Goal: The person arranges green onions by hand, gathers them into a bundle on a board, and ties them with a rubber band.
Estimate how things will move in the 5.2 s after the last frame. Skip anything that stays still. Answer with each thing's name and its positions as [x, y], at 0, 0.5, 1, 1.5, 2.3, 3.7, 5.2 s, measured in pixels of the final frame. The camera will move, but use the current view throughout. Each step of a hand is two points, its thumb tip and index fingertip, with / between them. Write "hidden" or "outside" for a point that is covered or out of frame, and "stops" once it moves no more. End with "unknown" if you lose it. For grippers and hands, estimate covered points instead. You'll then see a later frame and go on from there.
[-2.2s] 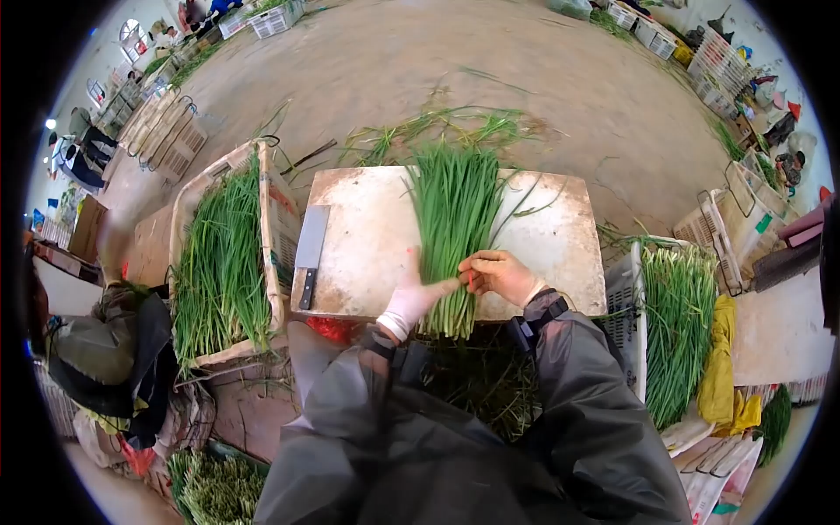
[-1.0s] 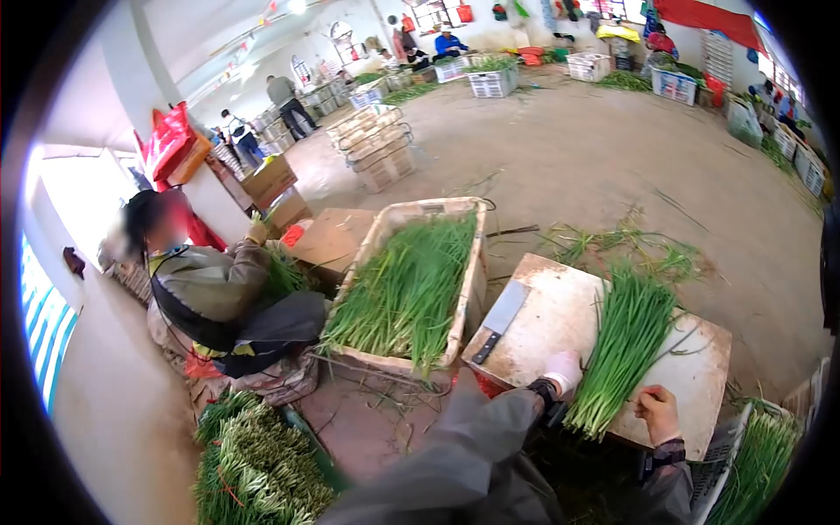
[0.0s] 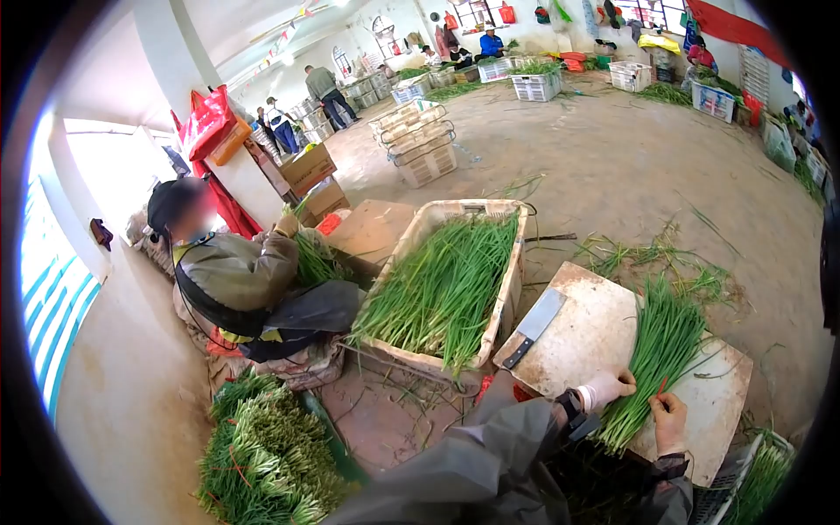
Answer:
red tie band: [660, 388] [652, 385] [645, 388] [641, 396] [639, 398] [649, 396] [655, 401]
left hand: [632, 390]/[631, 386] [635, 400]/[635, 396] [635, 400]/[636, 387] [632, 397]/[632, 382] [632, 397]/[633, 383] [650, 400]/[652, 391] [651, 403]/[651, 400]

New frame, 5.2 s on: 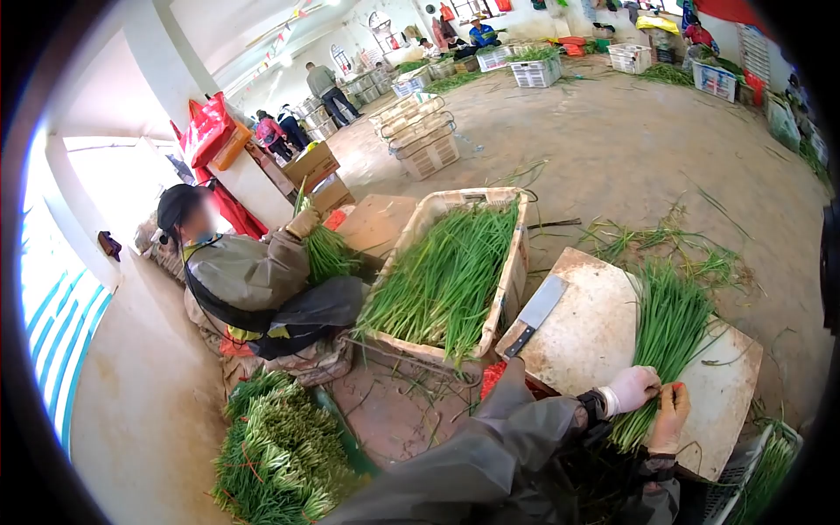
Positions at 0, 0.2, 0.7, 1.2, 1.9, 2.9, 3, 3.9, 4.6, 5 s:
bundle of green onions: [663, 348] [663, 350] [665, 363] [661, 346] [644, 387] [641, 402] [643, 403] [637, 399] [627, 389] [629, 389]
red tie band: [659, 390] [653, 391] [654, 392] [680, 378] [661, 430] [650, 435] [652, 435] [646, 437] [651, 428] [653, 424]
left hand: [655, 392]/[656, 389] [653, 392]/[650, 391] [627, 380]/[626, 377] [639, 414]/[637, 407] [636, 424]/[673, 405] [639, 435]/[681, 413] [638, 435]/[678, 415] [636, 438]/[677, 416] [642, 432]/[673, 408] [648, 434]/[671, 405]
right hand: [669, 386]/[665, 393] [660, 389]/[656, 395] [694, 377]/[688, 380] [655, 385]/[656, 387] [619, 459]/[624, 462] [653, 467]/[686, 449] [670, 462]/[691, 449] [738, 419]/[745, 397] [696, 434]/[696, 432] [731, 426]/[744, 409]

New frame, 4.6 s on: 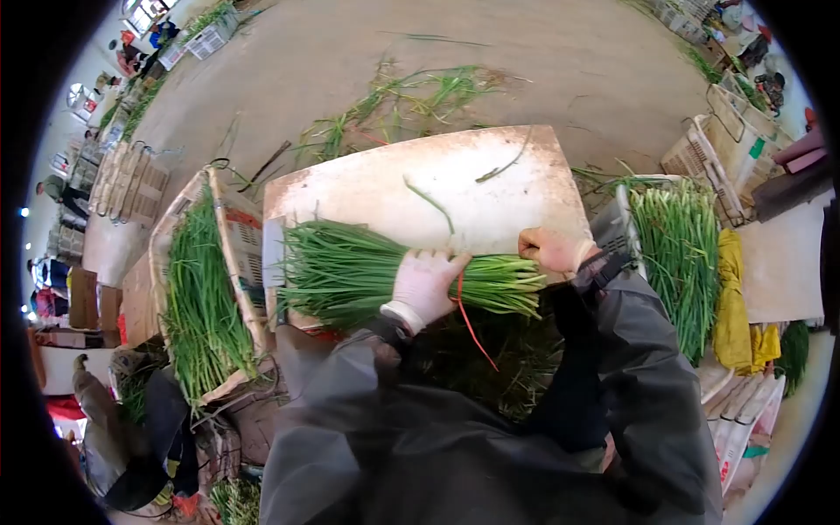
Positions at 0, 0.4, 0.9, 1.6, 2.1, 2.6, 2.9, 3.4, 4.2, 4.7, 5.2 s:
bundle of green onions: [396, 276] [399, 273] [392, 266] [369, 271] [373, 269] [368, 271] [376, 269] [379, 268] [386, 255] [399, 327] [452, 335]
red tie band: [461, 289] [460, 282] [463, 272] [457, 271] [436, 279] [456, 277] [462, 276] [461, 274] [461, 252] [460, 378] [487, 432]
left hand: [455, 298]/[468, 253] [463, 295]/[465, 251] [469, 295]/[462, 232] [456, 293]/[458, 259] [456, 282]/[459, 264] [420, 310]/[419, 295] [321, 304]/[314, 296] [333, 301]/[330, 293] [334, 343]/[338, 338] [385, 312]/[394, 299] [443, 349]/[443, 320]
right hand: [525, 254]/[525, 251] [563, 221]/[567, 196] [479, 302]/[474, 231] [452, 286]/[456, 284] [432, 293]/[440, 298] [459, 294]/[447, 232] [457, 299]/[449, 234] [457, 299]/[449, 235] [460, 286]/[456, 239] [460, 387]/[473, 341] [465, 361]/[524, 288]

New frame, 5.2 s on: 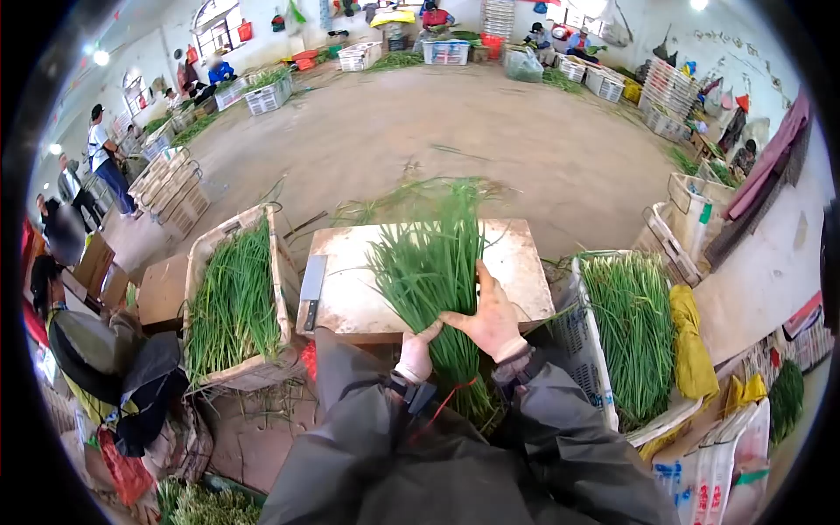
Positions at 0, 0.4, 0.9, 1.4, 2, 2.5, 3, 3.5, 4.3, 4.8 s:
bundle of green onions: [444, 304] [451, 312] [450, 313] [444, 309] [456, 307] [462, 315] [471, 317] [471, 324] [400, 310] [439, 314]
red tie band: [462, 385] [457, 389] [455, 392] [440, 391] [432, 398] hidden hidden hidden [440, 365] [452, 346]
left hand: [437, 323]/[438, 309] [434, 322]/[437, 311] [443, 328]/[445, 316] [439, 329]/[441, 319] [443, 336]/[444, 320] [449, 341]/[451, 330] [454, 344]/[455, 335] [456, 349]/[458, 339] [387, 306]/[395, 300] [372, 300]/[369, 297]
right hand: [451, 309]/[483, 265] [499, 281]/[509, 268] [440, 288]/[442, 270] [493, 280]/[496, 276] [508, 220]/[506, 197] [488, 279]/[486, 269] [513, 228]/[505, 218] [474, 230]/[477, 227] [474, 349]/[484, 301] [459, 348]/[444, 348]

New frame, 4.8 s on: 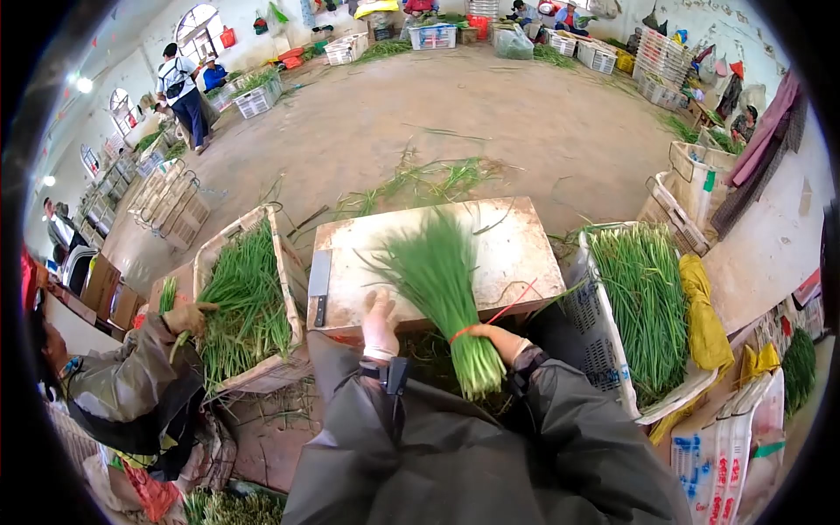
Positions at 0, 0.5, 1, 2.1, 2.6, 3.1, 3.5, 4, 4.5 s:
bundle of green onions: [449, 299] [440, 303] [441, 271] [407, 257] [445, 253] [447, 257] [439, 254] [460, 262] [466, 266]
red tie band: [465, 331] [461, 343] [463, 357] [451, 332] [469, 344] [467, 349] [456, 351] [464, 361] [465, 367]
left hand: [380, 290]/[378, 288] [426, 299]/[458, 300] [459, 315]/[457, 292] [437, 287]/[431, 270] [473, 304]/[463, 283] [474, 306]/[464, 285] [462, 307]/[452, 283] [475, 322]/[468, 293] [476, 328]/[472, 297]
right hand: [471, 332]/[457, 333] [476, 342]/[453, 338] [447, 282]/[458, 231] [474, 216]/[469, 202] [423, 211]/[401, 181] [441, 224]/[431, 210] [493, 226]/[479, 221] [435, 193]/[419, 193] [434, 195]/[419, 175]

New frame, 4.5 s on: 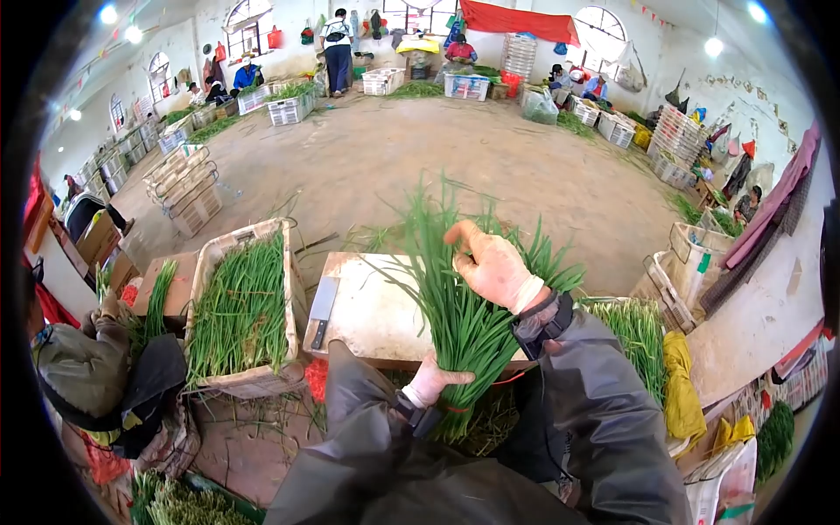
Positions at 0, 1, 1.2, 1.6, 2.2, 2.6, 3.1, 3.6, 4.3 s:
bundle of green onions: [472, 320] [469, 324] [469, 325] [470, 325] [469, 327] [468, 327] [404, 327] [422, 360] [390, 366]
red tie band: [457, 409] [458, 410] [458, 410] [457, 410] [457, 410] [457, 410] [433, 368] [433, 384] [436, 432]
left hand: [473, 377]/[473, 348] [471, 380]/[472, 345] [472, 380]/[473, 345] [471, 379]/[472, 346] [472, 380]/[473, 346] [472, 379]/[472, 347] [402, 325]/[415, 319] [402, 339]/[432, 335] [397, 382]/[409, 362]
right hand: [462, 255]/[452, 235] [460, 274]/[464, 265] [455, 275]/[458, 271] [456, 276]/[458, 263] [456, 283]/[454, 256] [459, 278]/[460, 272] [537, 298]/[536, 284] [460, 361]/[451, 334] [461, 394]/[427, 376]

